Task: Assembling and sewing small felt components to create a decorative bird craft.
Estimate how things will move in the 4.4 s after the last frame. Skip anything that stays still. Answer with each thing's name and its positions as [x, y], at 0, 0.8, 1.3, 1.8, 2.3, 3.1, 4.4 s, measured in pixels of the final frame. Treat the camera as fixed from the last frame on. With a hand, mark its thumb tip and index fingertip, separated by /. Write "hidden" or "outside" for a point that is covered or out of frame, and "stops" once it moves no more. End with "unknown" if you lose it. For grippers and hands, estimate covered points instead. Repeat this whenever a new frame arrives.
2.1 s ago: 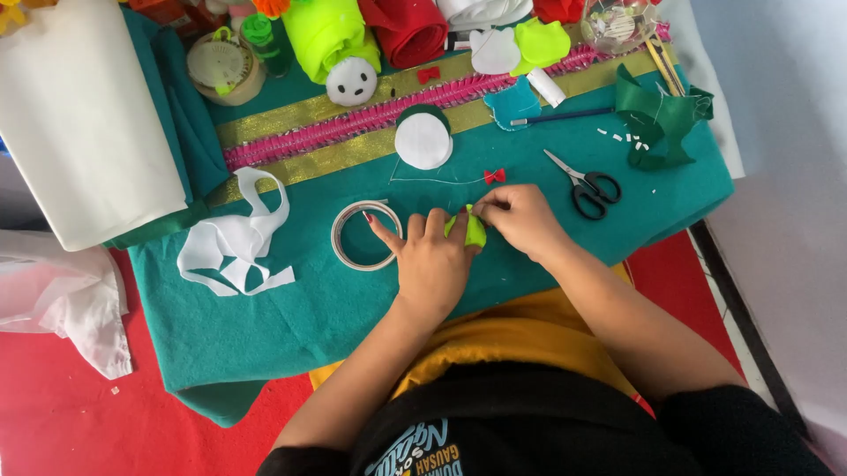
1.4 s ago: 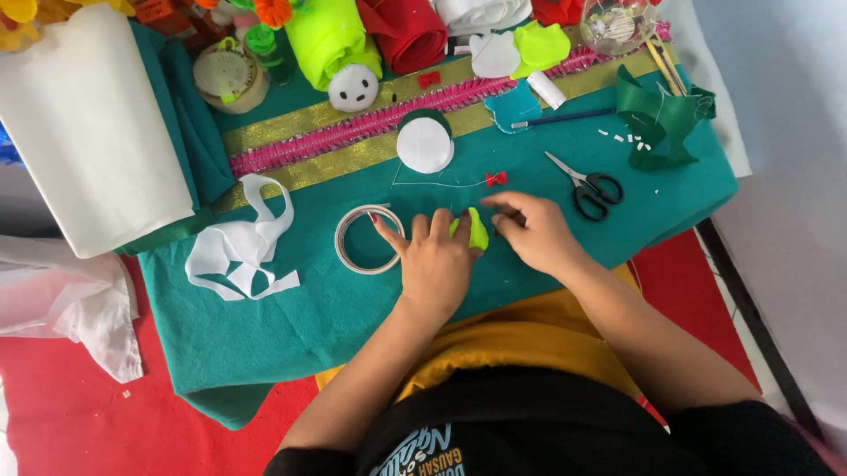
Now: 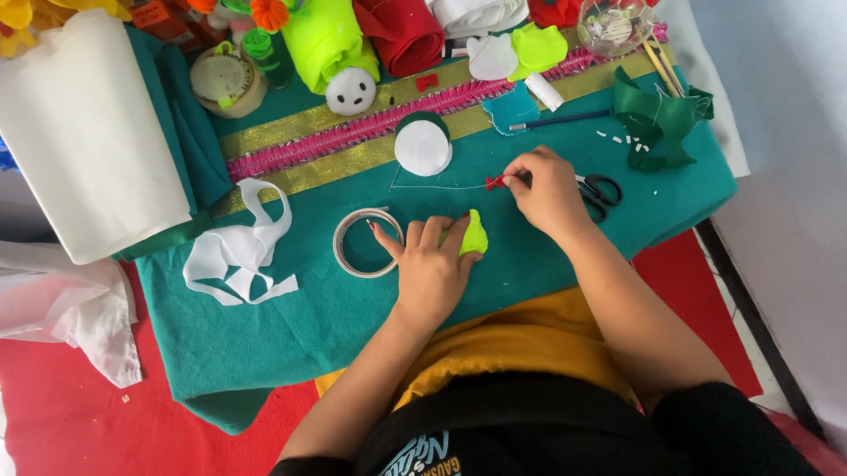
small red felt bow: [496, 182] [498, 185] [482, 197] [471, 216] stops
left hand: [475, 254]/[464, 219] [475, 254]/[464, 218] [475, 253]/[462, 222] [474, 253]/[465, 220] [476, 253]/[461, 219] [476, 254]/[463, 215] [477, 255]/[456, 204]
right hand: [509, 178]/[508, 175] [509, 180]/[508, 183] [488, 191]/[481, 200] [496, 232]/[490, 227] [523, 212]/[516, 210] [487, 207]/[489, 213] [476, 214]/[483, 203]

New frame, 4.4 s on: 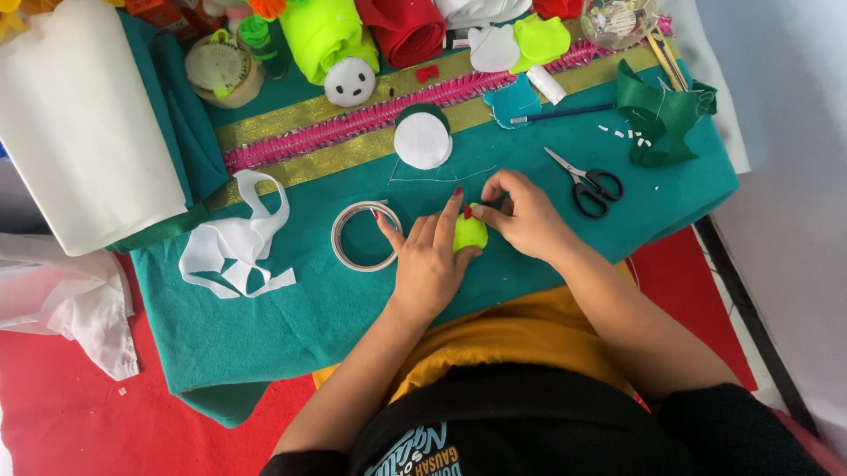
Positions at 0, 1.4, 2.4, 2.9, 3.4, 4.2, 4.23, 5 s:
left hand: [476, 248]/[456, 196] [470, 236]/[445, 187] [453, 227]/[448, 188] [440, 221]/[453, 184] [452, 228]/[465, 204] stops
right hand: [476, 207]/[483, 196] [483, 209]/[482, 208] [499, 193]/[489, 200] [471, 207]/[474, 206] [465, 223]/[474, 186] [498, 226]/[501, 231] [507, 222]/[510, 228] [583, 160]/[593, 154]

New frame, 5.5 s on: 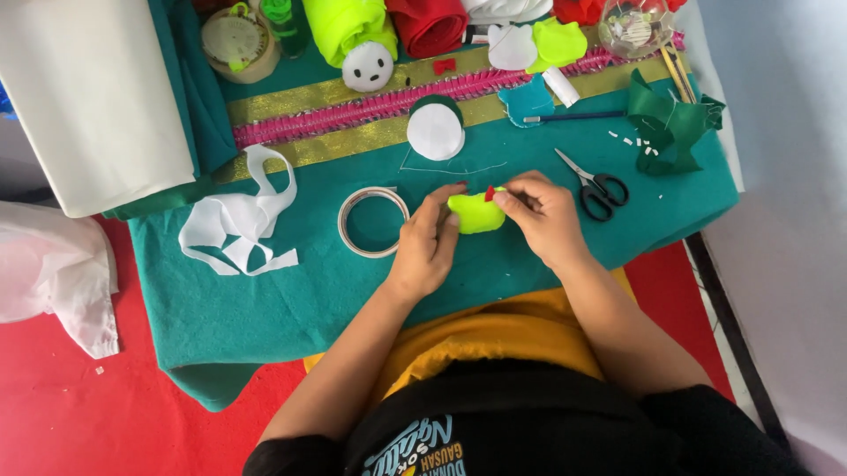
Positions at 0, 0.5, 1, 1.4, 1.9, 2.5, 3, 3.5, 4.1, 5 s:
neon green stuffed felt shape: [476, 213] [478, 212] [480, 216] [478, 217] [479, 213] [474, 210] [466, 205] [465, 204] [466, 198] [466, 197]
small red felt bow: [491, 193] [495, 192] [493, 194] [496, 201] [501, 203] [490, 192] [481, 179] [479, 178] [481, 175] [476, 171]
tiny black felt eye: [409, 81] [409, 81] [409, 81] [409, 81] [408, 78] hidden hidden [465, 208] hidden hidden
left hand: [453, 216]/[460, 187] [468, 226]/[453, 182] [486, 237]/[460, 179] [474, 229]/[459, 187] [472, 226]/[466, 203] [465, 220]/[465, 195] [463, 217]/[459, 188] stops
right hand: [497, 194]/[499, 194] [497, 192]/[501, 194] [494, 193]/[501, 200] [499, 118]/[502, 118] [414, 71]/[404, 69] [442, 52]/[439, 50] [480, 204]/[476, 206] [474, 207]/[480, 208] [470, 204]/[471, 204] [469, 202]/[483, 209]

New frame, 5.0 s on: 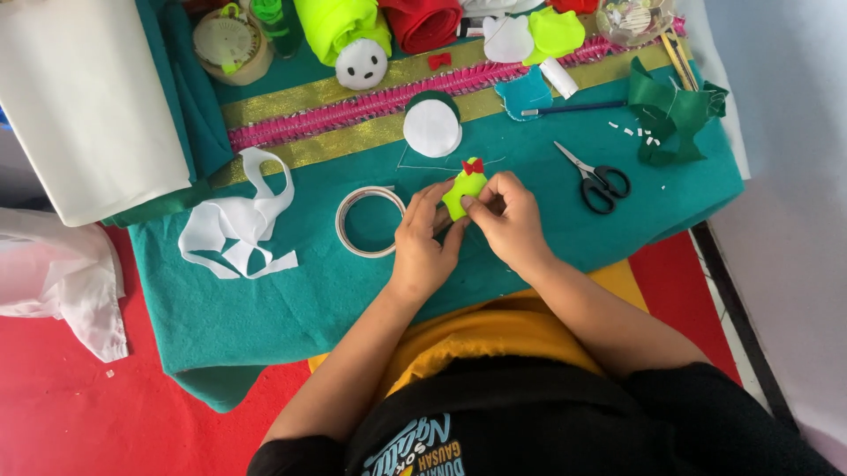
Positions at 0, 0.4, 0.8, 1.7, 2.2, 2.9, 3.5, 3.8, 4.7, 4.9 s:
dark blue pencil: [574, 108] [574, 108] [574, 108] [574, 108] [574, 108] [574, 108] [574, 108] [574, 108] [566, 110] [560, 119]
right hand: [467, 198]/[482, 205] [482, 198]/[504, 221] [483, 205]/[482, 201] [515, 218]/[512, 192] [510, 221]/[514, 195] [812, 137]/[787, 157] [694, 148]/[690, 142] [749, 162]/[744, 146] [599, 116]/[592, 110] [593, 111]/[585, 109]

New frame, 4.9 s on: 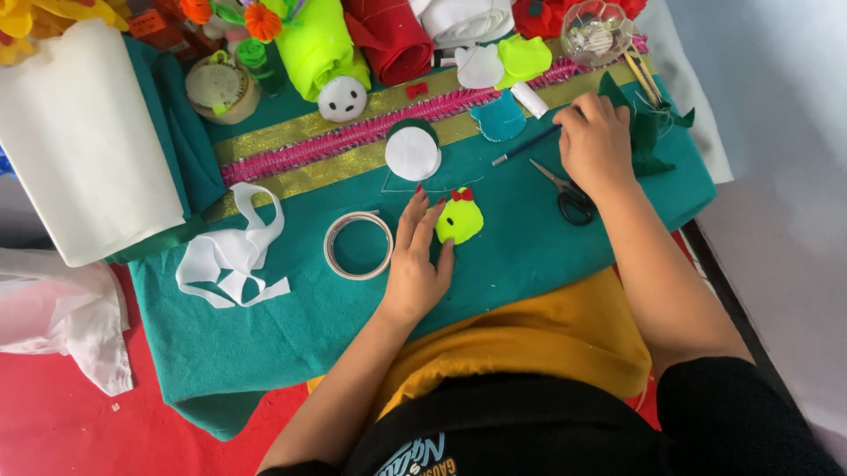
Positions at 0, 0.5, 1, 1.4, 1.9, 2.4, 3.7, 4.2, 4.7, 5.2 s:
dark blue pencil: [536, 139] [522, 201] [544, 221] [523, 210] [503, 191] [489, 200] [585, 150] stops
small clear glass bowl: [596, 33] [596, 33] [596, 33] [596, 33] [596, 33] [596, 33] [596, 33] outside [600, 38] [620, 34]
left hand: [448, 237]/[442, 202] [467, 265]/[457, 228] [467, 256]/[464, 240] [441, 248]/[462, 240] [454, 248]/[463, 251] [439, 245]/[454, 233] [456, 246]/[454, 231] [457, 247]/[456, 234] [458, 249]/[458, 240] [452, 246]/[458, 238]
right hand: [569, 128]/[562, 127] [554, 164]/[544, 170] [523, 223]/[526, 217] [514, 216]/[514, 216] [502, 213]/[502, 205] [501, 217]/[503, 209] [659, 66]/[654, 31] [666, 10]/outside [610, 76]/[601, 61] [751, 102]/[727, 84]

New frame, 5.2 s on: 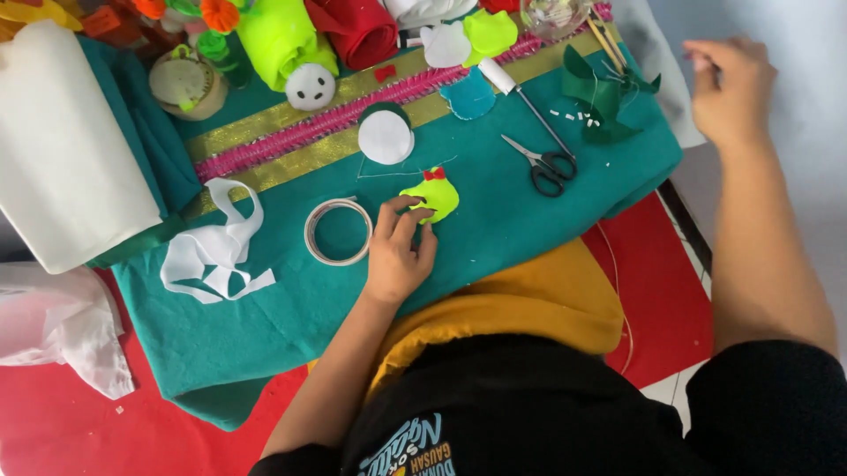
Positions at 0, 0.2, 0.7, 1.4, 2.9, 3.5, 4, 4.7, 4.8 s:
neon green stuffed felt shape: [433, 198] [434, 199] [431, 196] [435, 200] [449, 187] [436, 194] stops
small red felt bow: [434, 175] [435, 175] [432, 172] [437, 176] [452, 164] [437, 169] stops
left hand: [426, 223]/[430, 214] [416, 222]/[430, 214] [412, 223]/[429, 215] [419, 228]/[434, 220] [434, 213]/[447, 198] [425, 221]/[428, 194] [430, 217]/[421, 189] [439, 218]/[426, 185] [439, 217]/[423, 182]
right hand: [707, 60]/[684, 44] [743, 106]/[720, 89] [628, 217]/[641, 215] [618, 211]/[623, 209] [514, 198]/[509, 190] [495, 183]/[492, 181] [495, 183]/[491, 187] stops

